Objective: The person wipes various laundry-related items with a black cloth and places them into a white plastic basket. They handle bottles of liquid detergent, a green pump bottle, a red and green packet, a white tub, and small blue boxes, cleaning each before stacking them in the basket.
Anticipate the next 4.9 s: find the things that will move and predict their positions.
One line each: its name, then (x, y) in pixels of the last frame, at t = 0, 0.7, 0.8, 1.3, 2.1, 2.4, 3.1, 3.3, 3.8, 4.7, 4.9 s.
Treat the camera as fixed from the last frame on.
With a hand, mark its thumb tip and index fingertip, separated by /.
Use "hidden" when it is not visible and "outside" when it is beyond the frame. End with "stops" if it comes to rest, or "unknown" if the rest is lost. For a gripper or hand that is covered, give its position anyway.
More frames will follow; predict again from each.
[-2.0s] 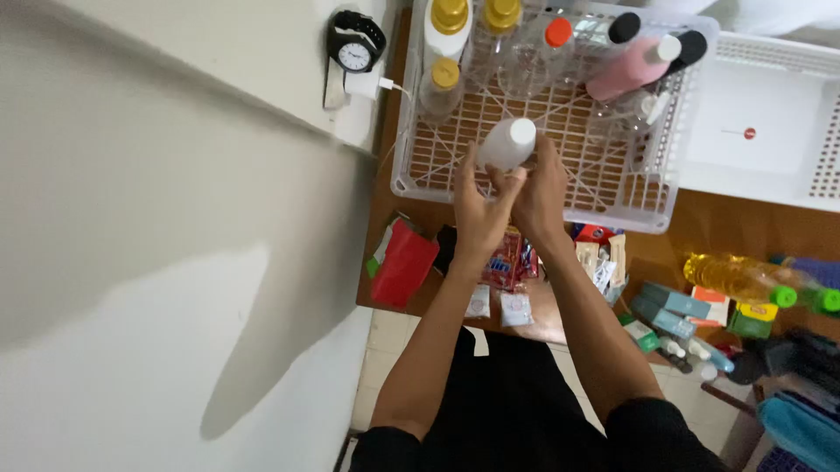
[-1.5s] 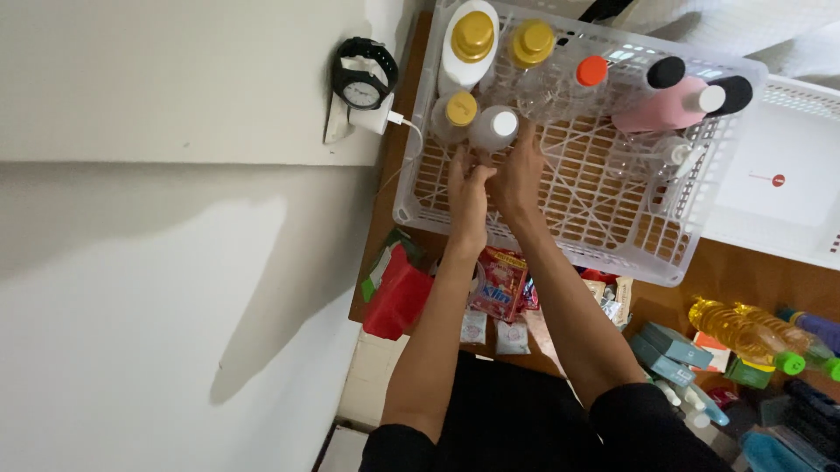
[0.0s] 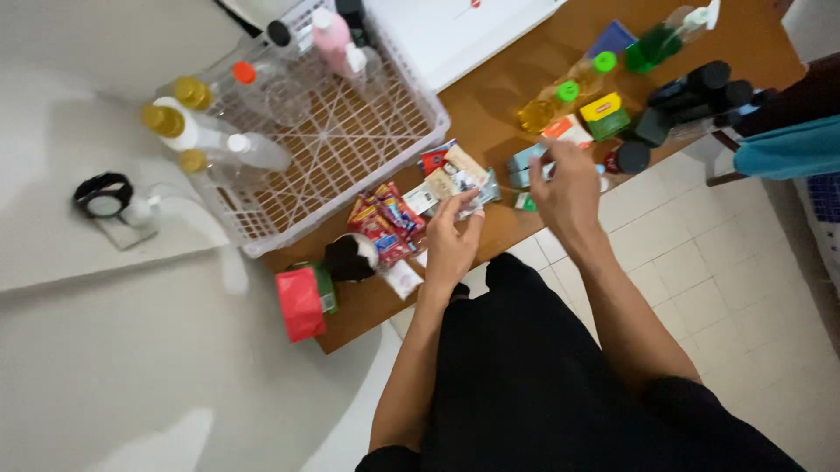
yellow liquid bottle with green cap: (545, 108) (578, 107) (568, 119) (399, 321) (400, 348) (422, 322) (361, 296) (348, 307) (358, 280) (425, 308) (418, 304)
black cloth: (346, 258) (346, 258) (346, 258) (346, 258) (367, 312) (366, 298) (424, 256) (427, 262) (370, 291) (385, 251) (389, 250)
left hand: (478, 211)/(475, 191) (554, 172)/(541, 146) (539, 180)/(513, 146) (423, 320)/(381, 315) (369, 333)/(358, 304) (360, 315)/(377, 278) (333, 344)/(303, 312) (339, 355)/(294, 325) (331, 306)/(363, 257) (398, 291)/(382, 267) (405, 304)/(395, 282)
right hand: (533, 160)/(541, 141) (579, 113)/(593, 95) (566, 131)/(578, 107) (371, 301)/(357, 278) (353, 335)/(328, 329) (385, 331)/(357, 330) (423, 261)/(404, 257) (432, 279)/(419, 271) (391, 347)/(360, 314) (376, 279)/(356, 259) (376, 255)/(355, 254)

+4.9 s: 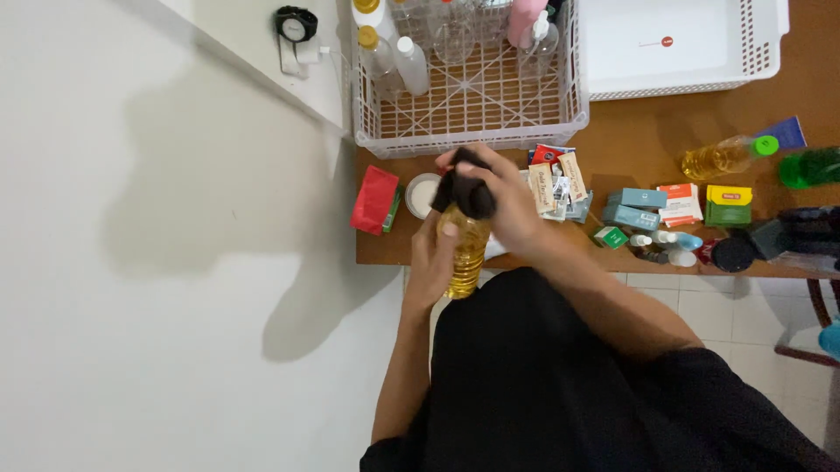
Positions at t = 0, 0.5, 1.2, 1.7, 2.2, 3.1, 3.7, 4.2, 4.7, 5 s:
yellow liquid bottle with green cap: (466, 246) (399, 222) (397, 211) (406, 220) (433, 274) (341, 262) (360, 245) (448, 101) (446, 50) (444, 49)
black cloth: (466, 189) (458, 230) (438, 229) (467, 214) (416, 223) (421, 273) (418, 181) (429, 178) stops
left hand: (463, 227)/(459, 215) (365, 247)/(395, 195) (373, 217)/(400, 184) (358, 225)/(385, 195) (377, 221)/(419, 195) (327, 281)/(316, 252) (366, 242)/(350, 233) (470, 97)/(435, 75) (447, 63)/(431, 74) (442, 63)/(444, 55)
right hand: (464, 171)/(446, 162) (471, 226)/(452, 223) (454, 253)/(432, 204) (475, 230)/(467, 194) (422, 250)/(396, 202) (409, 264)/(398, 266) (417, 208)/(411, 178) (466, 131)/(471, 96) (441, 73)/(457, 35) (445, 74)/(459, 42)

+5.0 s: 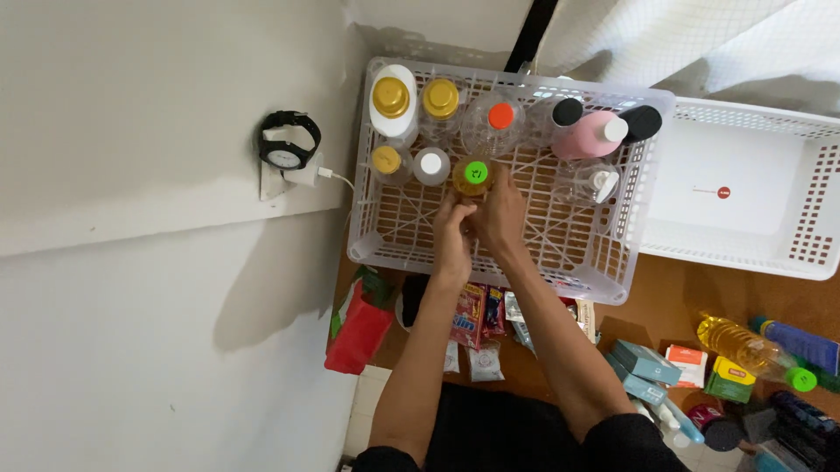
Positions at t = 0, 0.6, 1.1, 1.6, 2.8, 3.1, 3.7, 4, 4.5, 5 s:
yellow liquid bottle with green cap: (472, 177) (476, 182) (495, 198) stops
yellow liquid bottle with green cap: (749, 350) (749, 350) (749, 350) (744, 337) (477, 402) (426, 419) (472, 419) (480, 404) (444, 385) (476, 391)
black cloth: (413, 299) (413, 299) (413, 299) (413, 299) (413, 299) (440, 299) (471, 447) (490, 455) (519, 458) (533, 457)
left hand: (470, 207)/(471, 183) (473, 219)/(468, 187) (536, 328)/(545, 300) (685, 419)/(692, 402) outside/(477, 437) outside/(412, 437) outside/(458, 435) (463, 436)/(501, 415) outside/(424, 425) outside/(485, 423)
right hand: (465, 196)/(491, 165) (472, 205)/(500, 167) (573, 343)/(586, 327) (811, 409)/outside (498, 468)/(502, 420) (438, 343)/(431, 316) outside outside outside outside

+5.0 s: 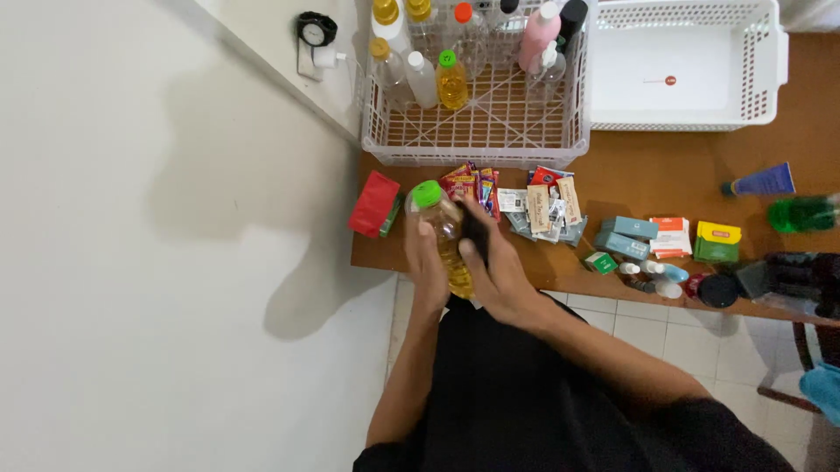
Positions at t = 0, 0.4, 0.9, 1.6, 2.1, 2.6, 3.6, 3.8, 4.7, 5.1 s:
yellow liquid bottle with green cap: (448, 243) (427, 233) (464, 263) (460, 287) (414, 236) (436, 256) (403, 247) (381, 266) (322, 268) (326, 264)
black cloth: (474, 233) (441, 250) (479, 214) (464, 232) (469, 249) (462, 254) (423, 270) (447, 263) (404, 288) (420, 210)
left hand: (418, 224)/(431, 209) (396, 228)/(446, 201) (426, 233)/(453, 212) (444, 227)/(475, 231) (366, 230)/(403, 206) (388, 229)/(414, 225) (390, 237)/(416, 217) (334, 279)/(369, 242) (262, 274)/(313, 247) (270, 262)/(318, 239)
right hand: (464, 244)/(465, 205) (442, 252)/(442, 209) (464, 210)/(458, 212) (464, 232)/(457, 198) (458, 266)/(456, 229) (451, 259)/(450, 221) (417, 267)/(421, 223) (437, 265)/(429, 246) (405, 307)/(368, 296) (405, 231)/(398, 199)

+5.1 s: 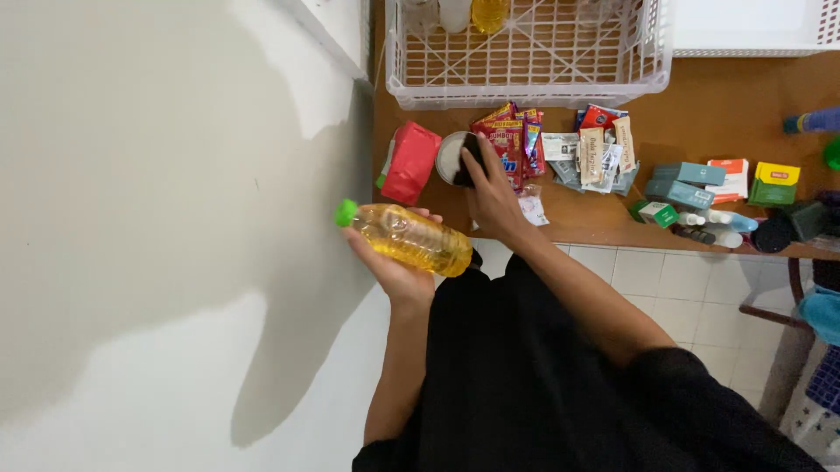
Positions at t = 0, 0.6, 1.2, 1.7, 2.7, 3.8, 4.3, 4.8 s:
yellow liquid bottle with green cap: (409, 239) (517, 123) outside outside (527, 8) stops
green pump bottle: (832, 155) (832, 155) (832, 155) (832, 155) (832, 155) outside outside (761, 172)
left hand: (341, 239)/(391, 207) (548, 109)/(503, 98) (589, 1)/outside (543, 6)/(503, 5) (567, 62)/(553, 45) outside outside (825, 209)/outside
right hand: (469, 188)/(465, 151) (539, 161)/(552, 103) (552, 13)/outside (528, 13)/outside (590, 55)/(610, 31) outside outside outside

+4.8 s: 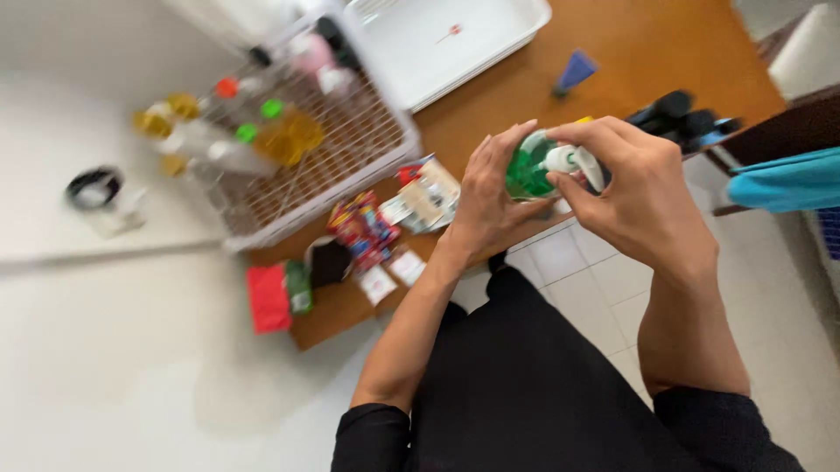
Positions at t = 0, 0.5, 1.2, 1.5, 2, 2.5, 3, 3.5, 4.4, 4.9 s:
black cloth: (329, 262) (329, 262) (313, 274) (299, 283) (269, 335) (321, 301) (297, 262) (293, 264) (248, 334) (330, 319)
green pump bottle: (535, 168) (292, 338) (284, 364) (319, 336) (250, 327) (264, 335) (312, 337) (315, 335) (286, 343) (242, 352)
left hand: (559, 197)/(534, 125) (311, 354)/(265, 326) (266, 375)/(245, 352) (303, 355)/(281, 313) (239, 359)/(237, 305) (229, 391)/(191, 348) (260, 370)/(273, 308) (272, 354)/(283, 300) (249, 343)/(267, 295) (248, 356)/(191, 372)
right hand: (558, 169)/(560, 132) (344, 288)/(340, 272) (293, 293)/(288, 281) (283, 306)/(272, 293) (274, 376)/(233, 358) (320, 335)/(313, 294) (295, 315)/(309, 308) (279, 304)/(279, 284) (244, 379)/(212, 349) (319, 330)/(310, 316)

